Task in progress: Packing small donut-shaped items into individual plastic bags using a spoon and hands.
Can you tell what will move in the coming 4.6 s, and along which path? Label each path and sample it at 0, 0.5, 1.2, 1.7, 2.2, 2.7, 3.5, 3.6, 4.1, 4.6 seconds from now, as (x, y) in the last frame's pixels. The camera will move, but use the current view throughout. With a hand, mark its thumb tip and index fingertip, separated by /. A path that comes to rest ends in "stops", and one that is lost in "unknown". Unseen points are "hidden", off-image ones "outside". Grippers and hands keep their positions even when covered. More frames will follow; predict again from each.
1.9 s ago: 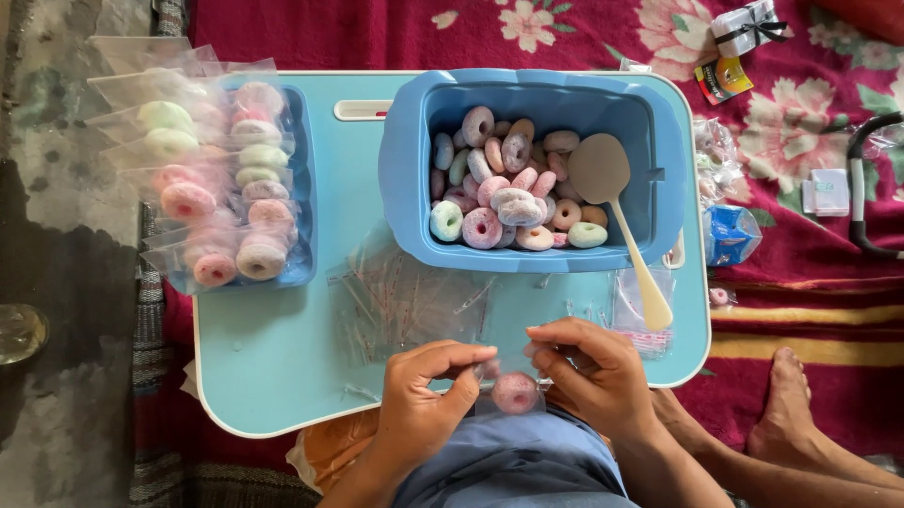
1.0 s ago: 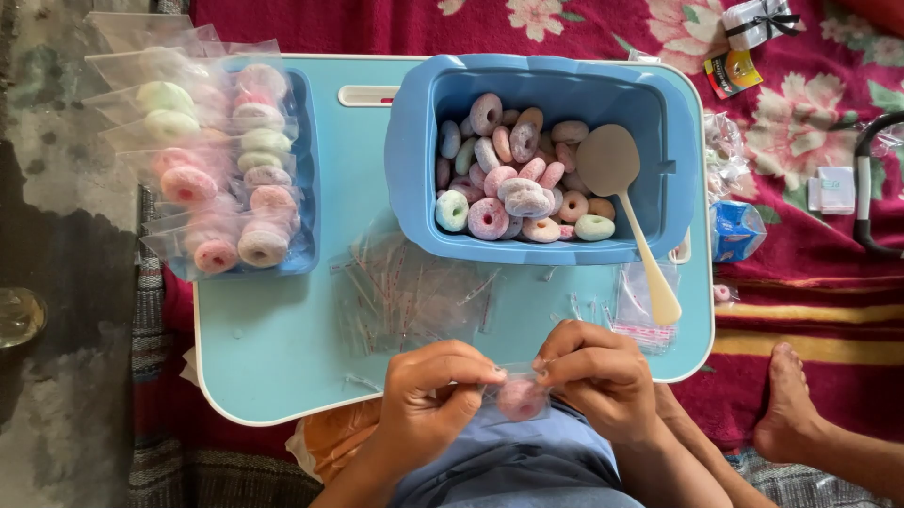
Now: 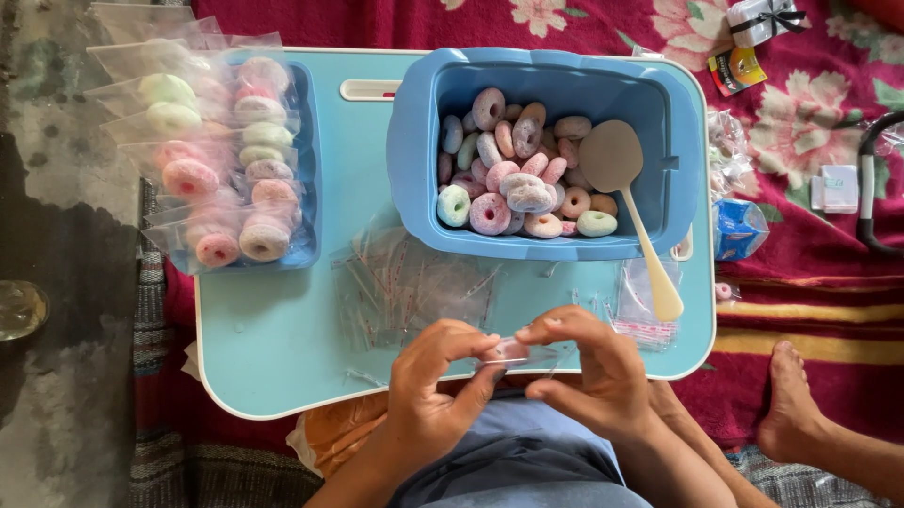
pink donut in clear bag: (504, 354) (513, 356) (348, 291) (172, 185) (184, 206) stops
small clear plastic bag: hidden hidden hidden hidden hidden (428, 303) (500, 343) (505, 339) (486, 321) (498, 349)
left hand: (501, 362)/(496, 343) (497, 369)/(484, 350) (322, 299)/(313, 292) (125, 163)/(87, 135) (103, 200)/(58, 165) (463, 322)/(452, 312) (467, 362)/(490, 343) (447, 375)/(487, 333) (447, 323)/(466, 324) (475, 348)/(469, 353)
right hand: (532, 394)/(549, 328) (555, 359)/(572, 330) (545, 350)/(552, 316) (543, 353)/(541, 327) (533, 350)/(531, 327) (532, 339)/(529, 330) (522, 339)/(516, 337) (534, 332)/(527, 330) (517, 347)/(514, 331) (537, 350)/(527, 352)

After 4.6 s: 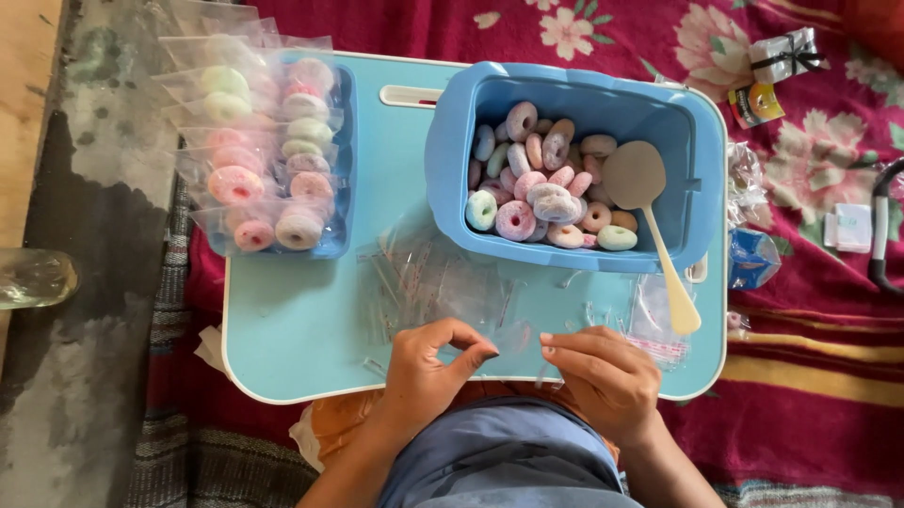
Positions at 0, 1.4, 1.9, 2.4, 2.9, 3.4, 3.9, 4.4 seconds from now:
small clear plastic bag: (517, 349) (515, 308) (514, 323) (511, 333) (509, 345) (502, 348) (504, 344) (476, 331)
left hand: (494, 346)/(488, 351) (535, 398)/(524, 319) (489, 326)/(499, 327) (504, 339)/(507, 330) (504, 350)/(513, 336) (495, 345)/(505, 333) (492, 354)/(498, 328) (461, 333)/(468, 329)
right hand: (556, 353)/(546, 354) (507, 362)/(514, 331) (522, 358)/(533, 333) (510, 352)/(518, 340) (515, 349)/(505, 355) (495, 372)/(513, 371) (510, 355)/(513, 359) (676, 363)/(699, 347)

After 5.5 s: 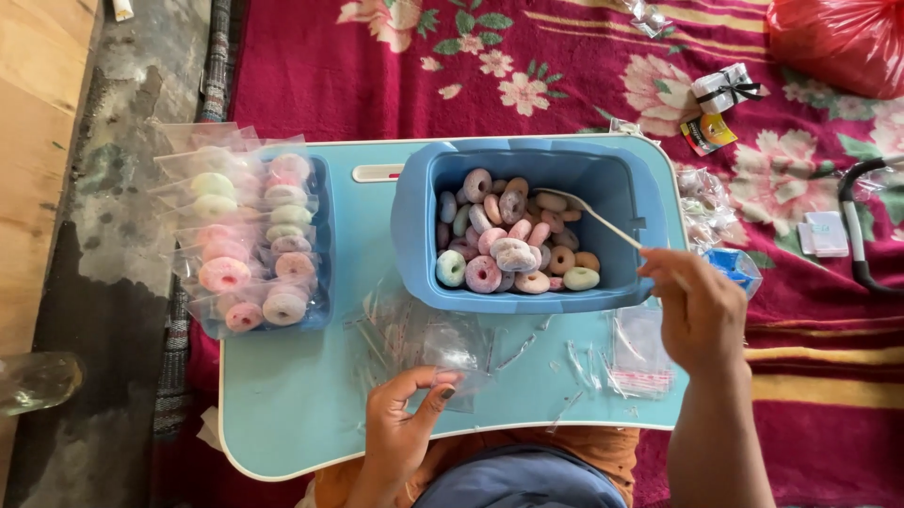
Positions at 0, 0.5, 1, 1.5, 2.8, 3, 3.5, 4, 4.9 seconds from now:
cream plastic spoon: (616, 229) (632, 234) (657, 277) (606, 341) (602, 359) (600, 358) (579, 390) (562, 424) (603, 277)
small clear plastic bag: (463, 384) (468, 391) (475, 377) (482, 380) (494, 408) (492, 406) (487, 394) (480, 377) (475, 383)
pale lavender donut: hidden (559, 218) (571, 251) (507, 329) (492, 367) (493, 359) (481, 360) (479, 370) (475, 389)
left hand: (449, 388)/(455, 382) (451, 390)/(456, 384) (462, 382)/(467, 374) (481, 389)/(478, 378) (470, 383)/(487, 391) (467, 383)/(480, 386) (486, 390)/(490, 356) (488, 395)/(484, 351) (474, 373)/(474, 374)
right hand: (667, 269)/(646, 263) (737, 256)/(712, 255) (786, 307)/(764, 308) (752, 361)/(720, 359) (769, 392)/(733, 381) (763, 392)/(725, 381) (695, 484)/(698, 478) outside/(656, 482) (628, 490)/(624, 429)

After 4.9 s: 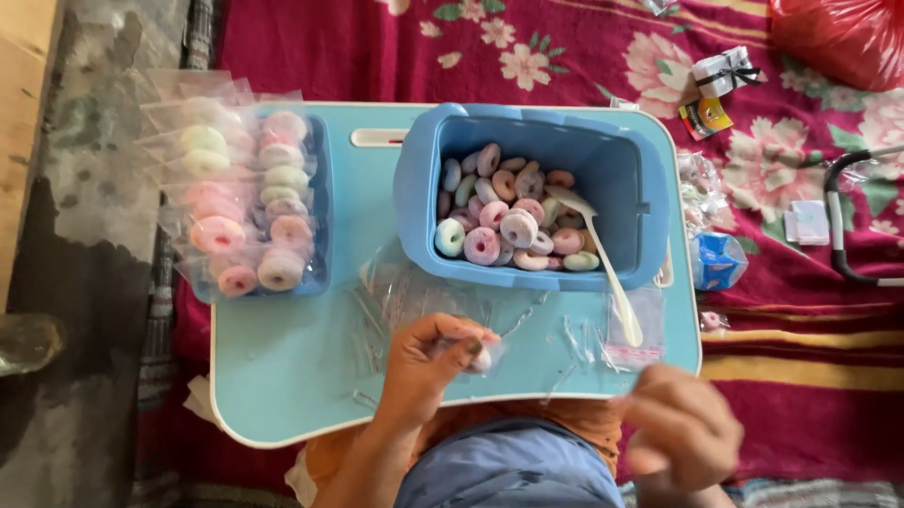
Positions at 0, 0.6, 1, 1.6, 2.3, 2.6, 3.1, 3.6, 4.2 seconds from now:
small clear plastic bag: (477, 353) (519, 388) (535, 382) (526, 370) (524, 357) (539, 331) (491, 368) (452, 337) (494, 345)
pale lavender donut: (477, 358) (517, 396) (540, 388) (517, 372) (523, 375) (513, 374) (494, 371) (453, 352) (493, 359)
left hand: (477, 343)/(476, 345) (521, 403)/(521, 377) (508, 385)/(523, 359) (502, 355)/(504, 356) (525, 340)/(535, 326) (533, 340)/(536, 339) (492, 360)/(500, 360) (420, 331)/(442, 326) (468, 342)/(482, 334)
right hand: (631, 455)/(625, 398) (542, 403)/(560, 380) (572, 390)/(594, 380) (562, 367)/(581, 360) (536, 325)/(536, 317) (549, 327)/(540, 320) (570, 325)/(562, 322) (580, 323)/(565, 299) (571, 337)/(565, 325)

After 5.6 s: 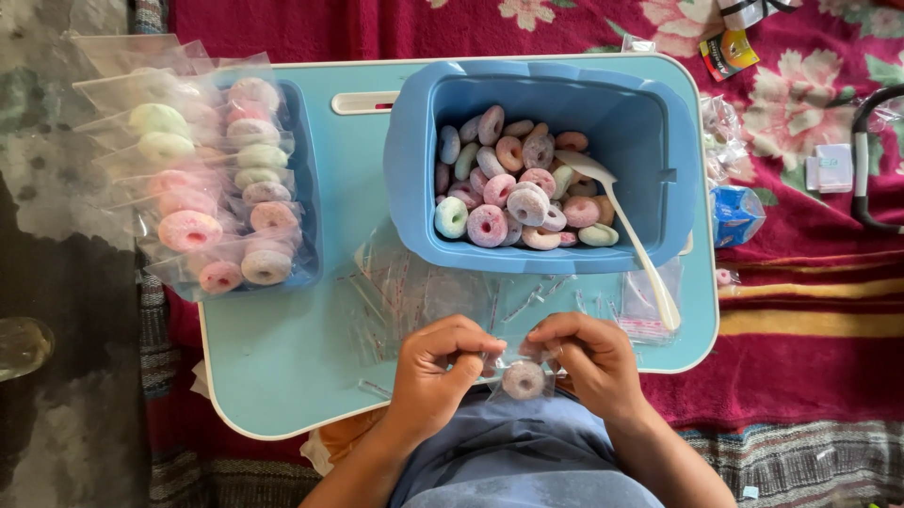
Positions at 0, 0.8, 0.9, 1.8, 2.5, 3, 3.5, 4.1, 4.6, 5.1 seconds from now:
small clear plastic bag: (521, 374) (515, 373) (518, 372) (493, 353) (335, 304) (176, 48) (246, 55) (234, 70) stops
pale lavender donut: (523, 380) (515, 377) (518, 376) (494, 352) (342, 305) (189, 52) (257, 63) (241, 79) stops
small clear plastic bag: hidden hidden hidden hidden hidden hidden hidden hidden (420, 306) (449, 314)
left hand: (475, 352)/(502, 350) (491, 363)/(499, 361) (505, 366)/(499, 357) (492, 366)/(489, 355) (302, 355)/(293, 328) (272, 347)/(245, 317) (245, 357)/(224, 328) (247, 352)/(228, 333) (430, 334)/(412, 309) (442, 327)/(449, 320)
right hand: (557, 338)/(533, 341) (560, 359)/(535, 362) (548, 362)/(536, 363) (509, 355)/(507, 349) (362, 293)/(360, 295) (216, 45)/(197, 35) (268, 33)/(259, 39) (232, 200)/(221, 148) (535, 374)/(519, 351) (473, 341)/(474, 310)

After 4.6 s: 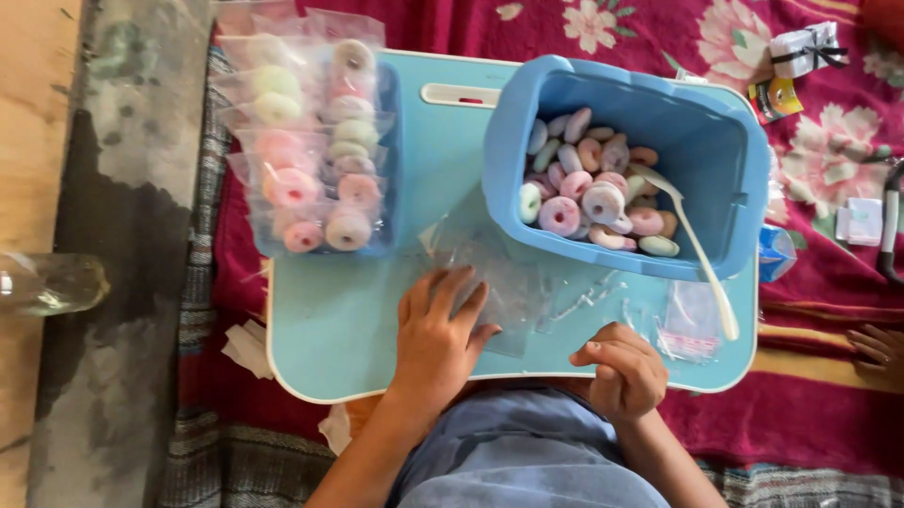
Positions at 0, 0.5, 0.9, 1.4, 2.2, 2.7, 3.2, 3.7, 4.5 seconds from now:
cream plastic spoon: (694, 240) (694, 240) (694, 240) (694, 240) (694, 240) (694, 240) (694, 240) (710, 239) (730, 237)
small clear plastic bag: (487, 294) (514, 306) (553, 315) (570, 344) (542, 392) (566, 346) (554, 332) (535, 331) (535, 322)
left hand: (491, 322)/(481, 294) (512, 315)/(521, 309) (553, 345)/(550, 298) (567, 340)/(553, 343) (561, 359)/(551, 386) (556, 341)/(570, 341) (553, 336)/(550, 338) (533, 331)/(534, 325) (532, 331)/(532, 325)
right hand: (604, 371)/(587, 349) (533, 335)/(540, 305) (580, 325)/(587, 306) (569, 368)/(603, 318) (576, 424)/(561, 386) (583, 366)/(588, 362) (634, 376)/(646, 346) (732, 311)/(732, 293) (853, 296)/(821, 271)

